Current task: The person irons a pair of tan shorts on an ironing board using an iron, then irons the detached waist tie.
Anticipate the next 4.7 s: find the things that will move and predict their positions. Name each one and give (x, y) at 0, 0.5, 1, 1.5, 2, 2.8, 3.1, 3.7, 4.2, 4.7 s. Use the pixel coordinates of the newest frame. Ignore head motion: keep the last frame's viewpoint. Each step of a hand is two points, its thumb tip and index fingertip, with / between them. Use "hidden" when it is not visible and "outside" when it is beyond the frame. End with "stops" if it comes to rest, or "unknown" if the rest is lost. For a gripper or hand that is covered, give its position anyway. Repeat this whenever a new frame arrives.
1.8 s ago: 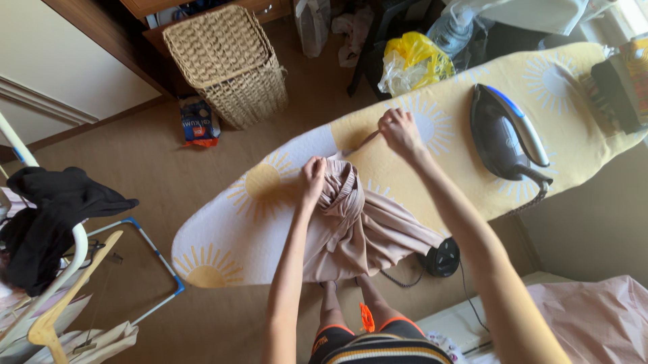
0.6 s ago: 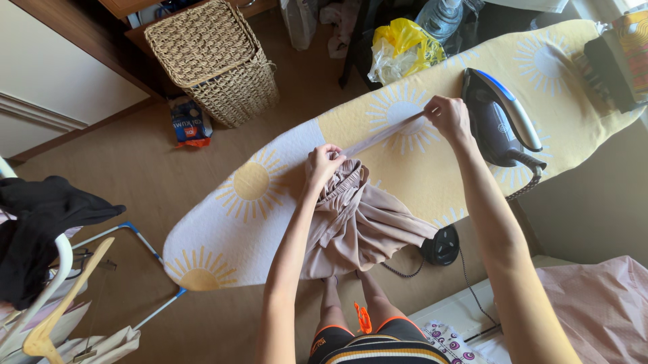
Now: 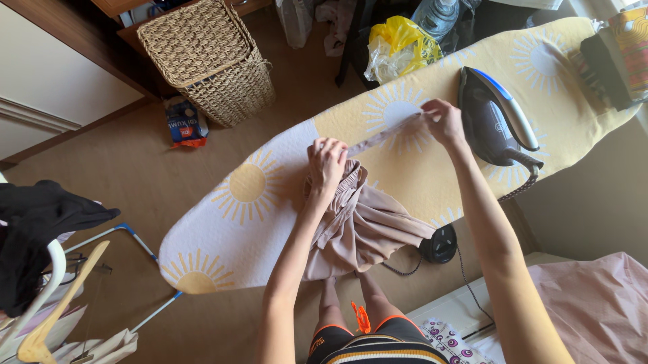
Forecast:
tan waist tie: (383, 135) (397, 129) (396, 135) (403, 132) (414, 120) (419, 114) (425, 110) (424, 113) (423, 108) (390, 150)
left hand: (345, 152)/(341, 147) (402, 138)/(397, 120) (427, 124)/(427, 122) (430, 124)/(427, 119) (385, 146)/(383, 134) (370, 159)/(369, 150) (360, 155)/(363, 148) (393, 152)/(392, 145) (360, 145)/(361, 146) (346, 157)/(340, 164)
right hand: (430, 114)/(424, 108) (432, 114)/(429, 110) (444, 115)/(443, 110) (448, 101)/(445, 99) (461, 93)/(462, 89) (481, 65)/(486, 58) (491, 51)/(497, 37) (480, 42)/(482, 35) (505, 61)/(505, 51) (442, 129)/(441, 127)

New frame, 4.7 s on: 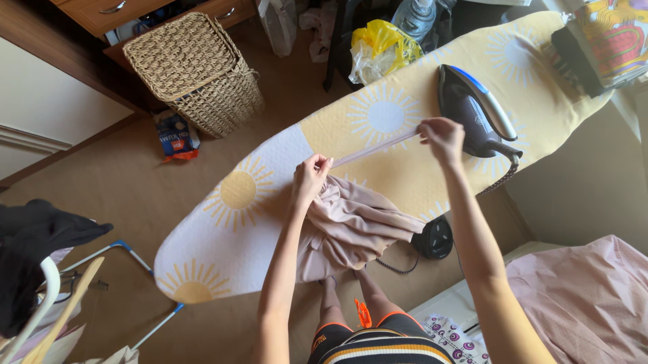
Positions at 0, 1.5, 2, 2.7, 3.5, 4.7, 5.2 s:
tan waist tie: (375, 149) (365, 146) (365, 145) (367, 144) (371, 141) (360, 146) (363, 144)
black and blue steam iron: (474, 111) (474, 111) (474, 111) (474, 111) (463, 108) (423, 159) (426, 157)
left hand: (331, 158)/(326, 165) (379, 146)/(384, 135) (384, 134)/(381, 133) (377, 131)/(375, 131) (376, 136)/(380, 137) (327, 156)/(324, 147) (333, 153)/(328, 150)
right hand: (424, 125)/(422, 123) (406, 144)/(396, 139) (405, 153)/(389, 135) (405, 148)/(391, 134) (464, 84)/(488, 70) (413, 143)/(436, 154) (416, 141)/(436, 158)

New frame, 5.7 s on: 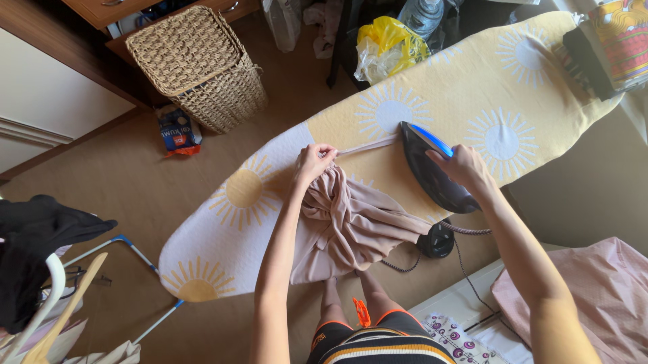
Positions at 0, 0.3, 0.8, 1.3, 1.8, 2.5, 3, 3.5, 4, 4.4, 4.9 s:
tan waist tie: (369, 146) (367, 147) (365, 147) (367, 143) (366, 147) (365, 143) (359, 144) (353, 147) (359, 146) (349, 146) (329, 150)
black and blue steam iron: (438, 167) (437, 167) (438, 165) (439, 165) (442, 165) (444, 152) (435, 145) (424, 143) (439, 143) (420, 141) (387, 141)
left hand: (335, 151)/(334, 152) (337, 150)/(332, 148) (338, 160)/(332, 157) (331, 144)/(329, 144) (335, 148)/(329, 153) (339, 145)/(334, 146) (328, 140)/(329, 147) (334, 155)/(327, 150) (330, 144)/(328, 148) (329, 143)/(327, 149) (326, 147)/(316, 143)
right hand: (428, 153)/(448, 169) (428, 157)/(452, 170) (428, 154)/(453, 166) (430, 155)/(455, 165) (433, 157)/(457, 161) (439, 151)/(453, 145) (430, 148)/(441, 139) (421, 149)/(439, 139) (437, 148)/(454, 139) (417, 145)/(432, 134) (381, 149)/(399, 135)

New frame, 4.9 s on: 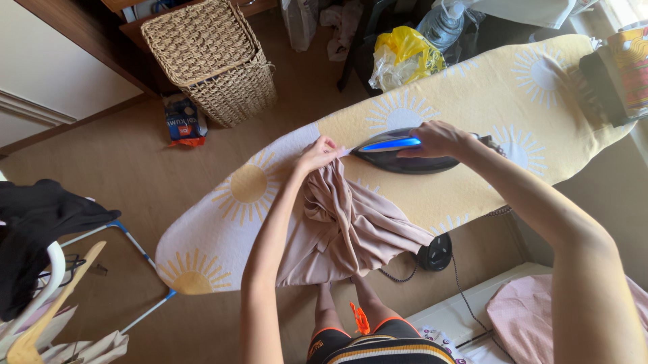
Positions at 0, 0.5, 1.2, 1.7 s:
tan waist tie: (345, 153) (334, 148) (366, 157) (383, 160)
black and blue steam iron: (408, 150) (391, 151) (447, 162) (490, 159)
left hand: (342, 149)/(332, 145) (328, 143)/(319, 137) (334, 175)/(320, 165) (348, 181)/(348, 166)
right hand: (401, 157)/(419, 144) (379, 157)/(403, 145) (438, 161)/(444, 151) (434, 149)/(448, 120)

